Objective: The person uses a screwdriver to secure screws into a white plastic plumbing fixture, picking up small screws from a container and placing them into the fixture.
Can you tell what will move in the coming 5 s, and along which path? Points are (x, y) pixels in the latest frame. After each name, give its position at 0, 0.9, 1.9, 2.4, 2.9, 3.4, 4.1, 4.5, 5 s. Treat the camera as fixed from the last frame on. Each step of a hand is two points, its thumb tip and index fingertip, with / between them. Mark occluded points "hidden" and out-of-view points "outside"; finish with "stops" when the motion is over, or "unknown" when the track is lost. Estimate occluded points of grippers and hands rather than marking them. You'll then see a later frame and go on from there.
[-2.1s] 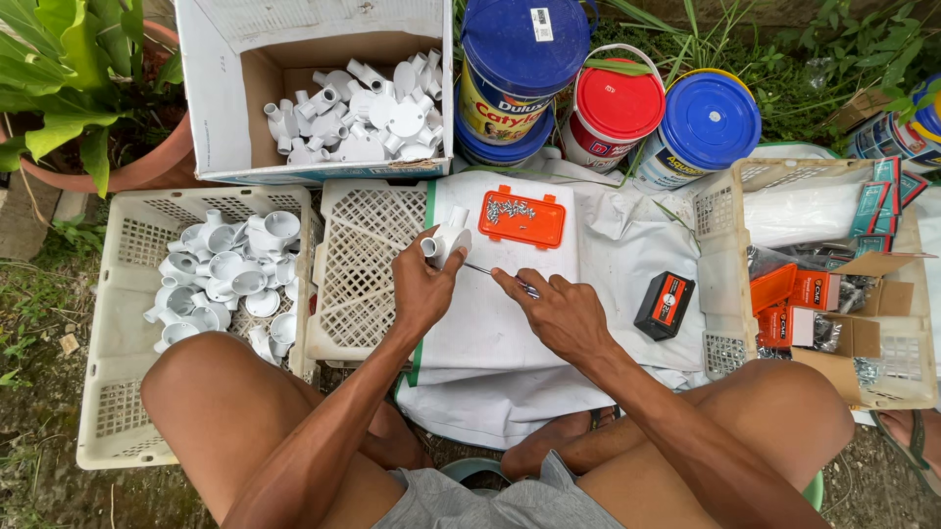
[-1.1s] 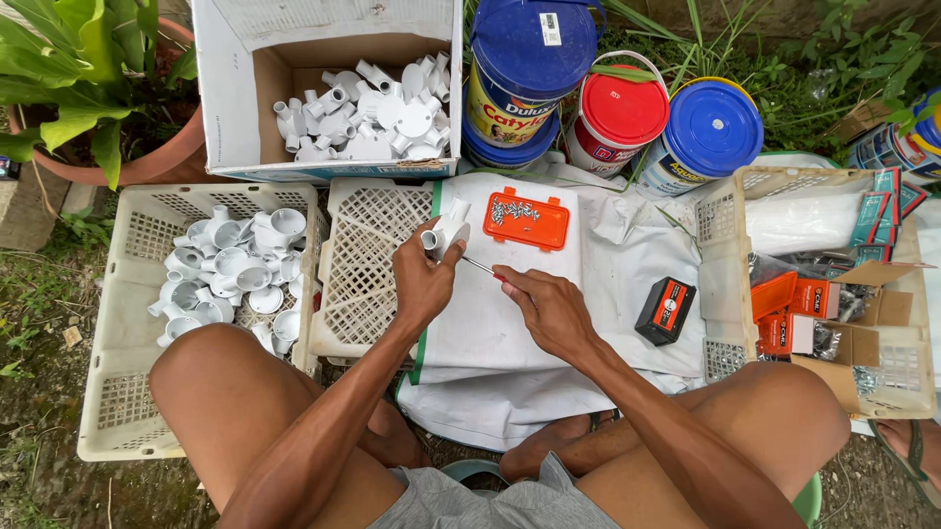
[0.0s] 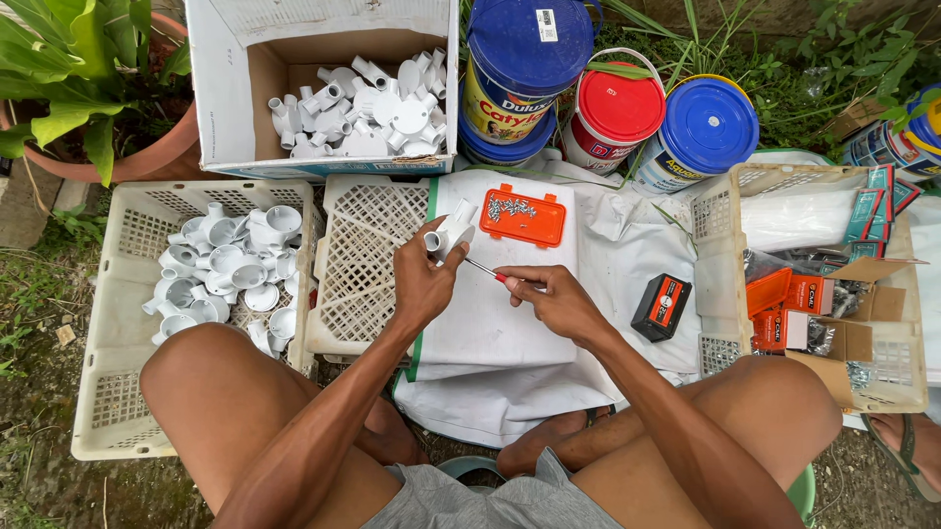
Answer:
red and blue screwdriver: (503, 278) (500, 280) (502, 281) (497, 269) (499, 269) (507, 278) (514, 263) stops
white plastic fixture with lid: (451, 234) (452, 235) (453, 234) (449, 229) (434, 222) (456, 255) (473, 268) (473, 264) (482, 268)
left hand: (463, 247)/(448, 221) (463, 250)/(448, 226) (464, 250)/(450, 224) (461, 243)/(449, 217) (447, 234)/(431, 210) (461, 253)/(452, 245) (480, 271)/(473, 248) (483, 269)/(474, 247) (495, 274)/(488, 252)
right hand: (509, 284)/(498, 271) (510, 280)/(501, 283) (510, 282)/(497, 277) (503, 281)/(493, 262) (507, 274)/(496, 261) (525, 265)/(518, 252) (526, 227)/(519, 222) (505, 232)/(503, 224) (498, 257)/(493, 251)

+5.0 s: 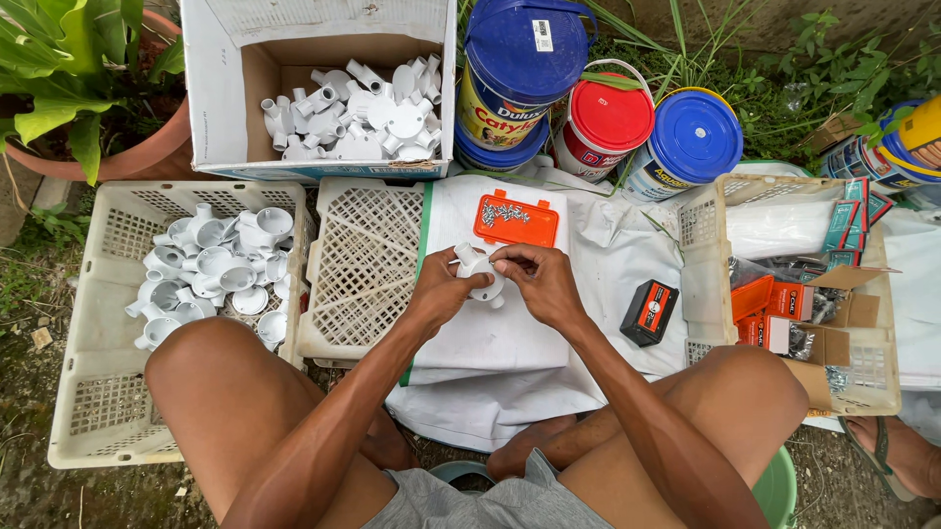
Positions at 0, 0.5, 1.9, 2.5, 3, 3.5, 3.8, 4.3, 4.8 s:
white plastic fixture with lid: (479, 273) (482, 274) (482, 272) (483, 272) (483, 271) (479, 262) (460, 246) (436, 230) (446, 237)
left hand: (492, 279)/(485, 258) (494, 285)/(489, 262) (498, 276)/(489, 258) (498, 277)/(489, 258) (499, 275)/(490, 259) (491, 267)/(481, 243) (473, 259)/(463, 230) (448, 242)/(434, 211) (457, 251)/(443, 216)
right hand: (496, 262)/(490, 256) (500, 262)/(499, 255) (498, 264)/(494, 260) (498, 264)/(494, 260) (498, 262)/(496, 261) (527, 242)/(525, 240) (520, 279)/(519, 261) (521, 268)/(523, 267) (512, 274)/(515, 274)

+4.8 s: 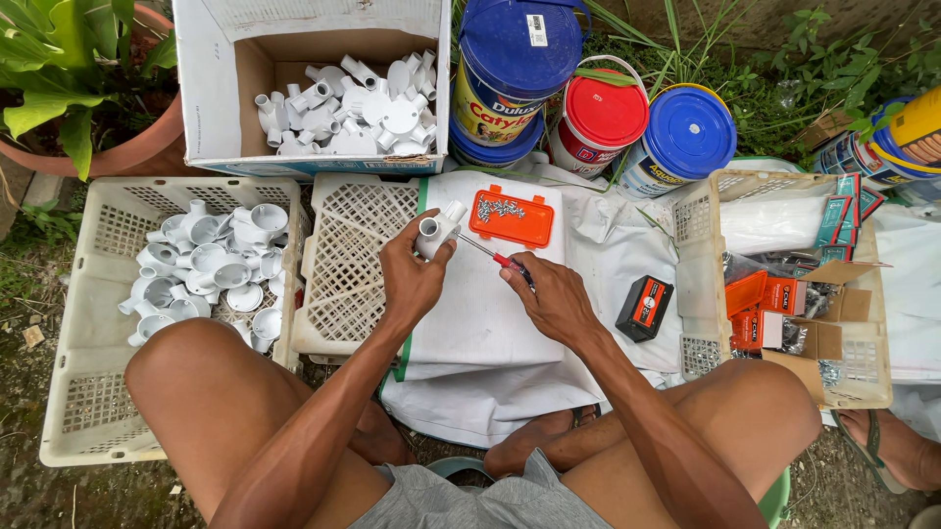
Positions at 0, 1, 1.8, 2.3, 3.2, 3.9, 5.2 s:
left hand: (452, 245)/(437, 211) (463, 252)/(450, 219) (458, 255)/(448, 220) (457, 258)/(451, 219) (464, 257)/(457, 217) (458, 255)/(453, 215) (455, 244)/(444, 208)
right hand: (506, 268)/(510, 268) (525, 265)/(519, 252) (512, 278)/(512, 260) (510, 274)/(502, 281) (521, 276)/(506, 269) (518, 276)/(504, 262) (509, 268)/(499, 250)

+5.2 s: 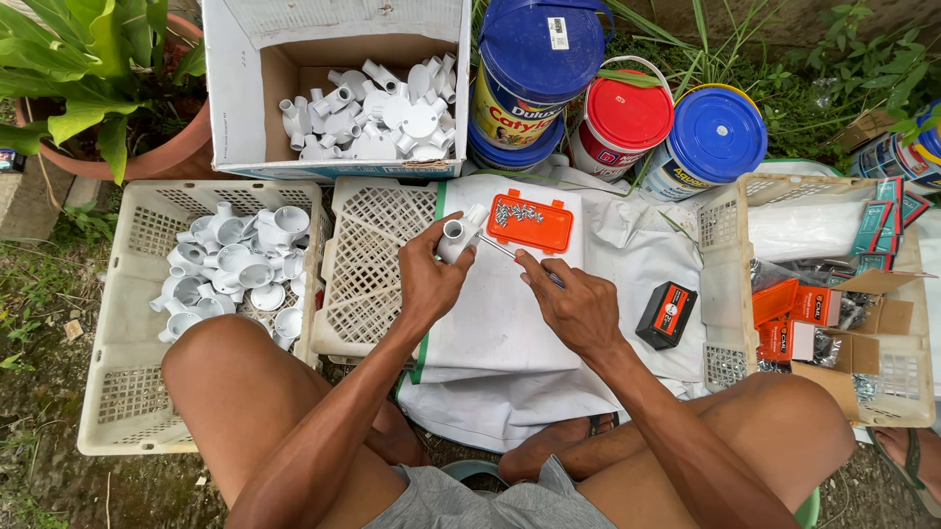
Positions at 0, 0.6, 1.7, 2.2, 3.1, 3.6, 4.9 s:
red and blue screwdriver: (522, 260) (518, 265) (513, 259) (517, 272) (516, 270) (518, 276) (508, 300)
white plastic fixture with lid: (460, 234) (458, 228) (455, 235) (463, 241) (460, 242) (464, 244) (343, 103)
left hand: (472, 248)/(462, 212) (467, 244)/(459, 205) (466, 249)/(455, 214) (470, 256)/(465, 218) (469, 258)/(462, 218) (473, 263)/(467, 223) (353, 113)/(341, 112)
right hand: (527, 273)/(517, 254) (511, 289)/(524, 246) (521, 275)/(513, 257) (527, 278)/(516, 268) (526, 273)/(513, 262) (529, 275)/(516, 267) (512, 306)/(503, 296)

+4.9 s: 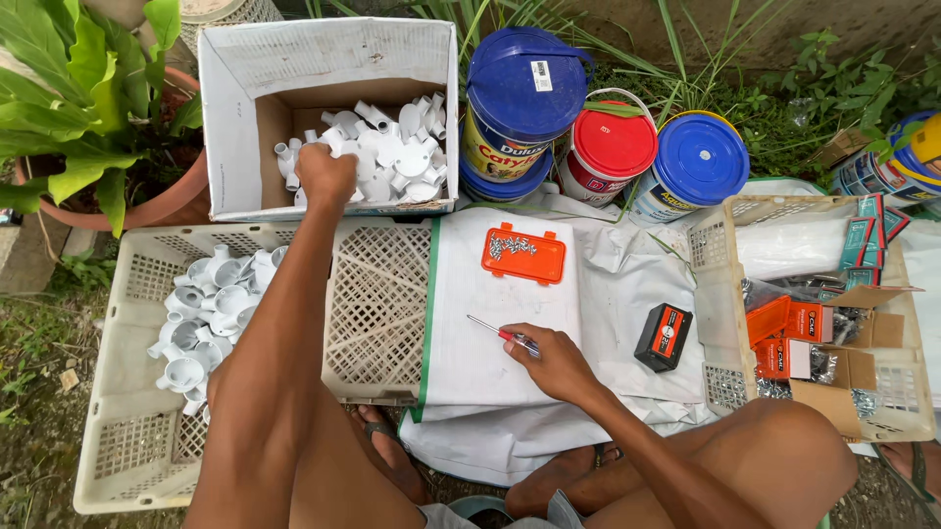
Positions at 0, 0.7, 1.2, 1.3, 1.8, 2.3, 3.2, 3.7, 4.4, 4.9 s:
red and blue screwdriver: (504, 335) (504, 332) (513, 315) (513, 314) (534, 307) stops
white plastic fixture body: hidden hidden (229, 414) (229, 414) (228, 393) (227, 382) (444, 324) (497, 326) (505, 328) (505, 328)
left hand: (345, 159)/(333, 158) (333, 158)/(334, 150) (312, 290)/(311, 278) (271, 296)/(271, 287) (241, 382)/(228, 382) (222, 393)/(212, 379) (445, 341)/(414, 321) (427, 304)/(419, 299) (228, 337)/(234, 335) (257, 356)/(253, 349)
right hand: (509, 345)/(500, 334) (512, 343)/(510, 328) (512, 337)/(515, 318) (503, 338)/(508, 314) (432, 352)/(432, 349) (417, 372)/(423, 372) (426, 376)/(437, 303) (488, 377)/(495, 302) (512, 311)/(520, 323) (403, 430)/(427, 439)

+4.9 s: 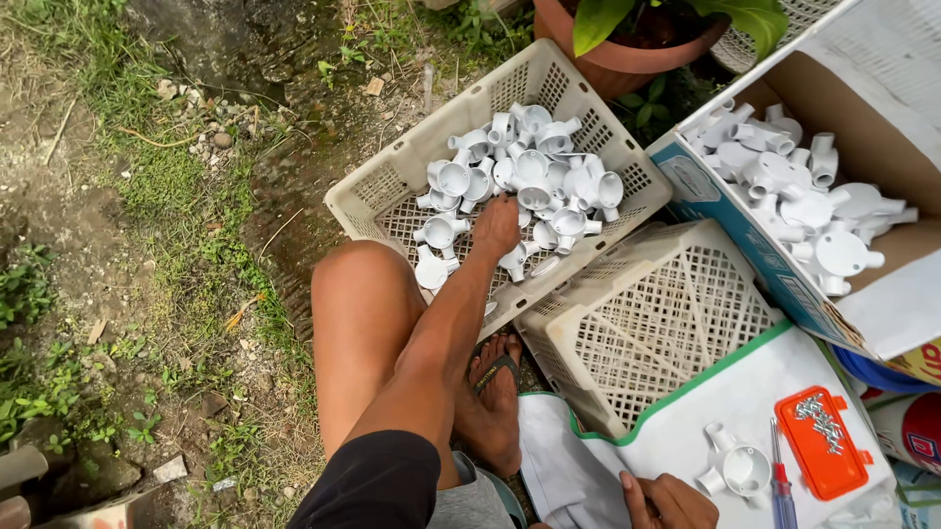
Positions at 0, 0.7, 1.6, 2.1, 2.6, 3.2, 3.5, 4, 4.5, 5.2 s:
round white plastic lid: hidden hidden (739, 304) (805, 488) (781, 489) (766, 478) (765, 476) (764, 476) (764, 476) (788, 488)
left hand: (509, 222)/(512, 213) (514, 233)/(504, 202) (760, 349)/(755, 295) outside/(839, 483) (772, 516)/(822, 491) (760, 508)/(806, 479) (759, 501)/(810, 478) (760, 498)/(812, 482) (755, 492)/(811, 481) (782, 511)/(828, 484)
right hand: (628, 469)/(633, 495) (622, 450)/(628, 473) outside outside outside (788, 523)/(797, 503) (787, 521)/(791, 501) (792, 520)/(793, 498) (792, 519)/(794, 498) outside/(838, 513)

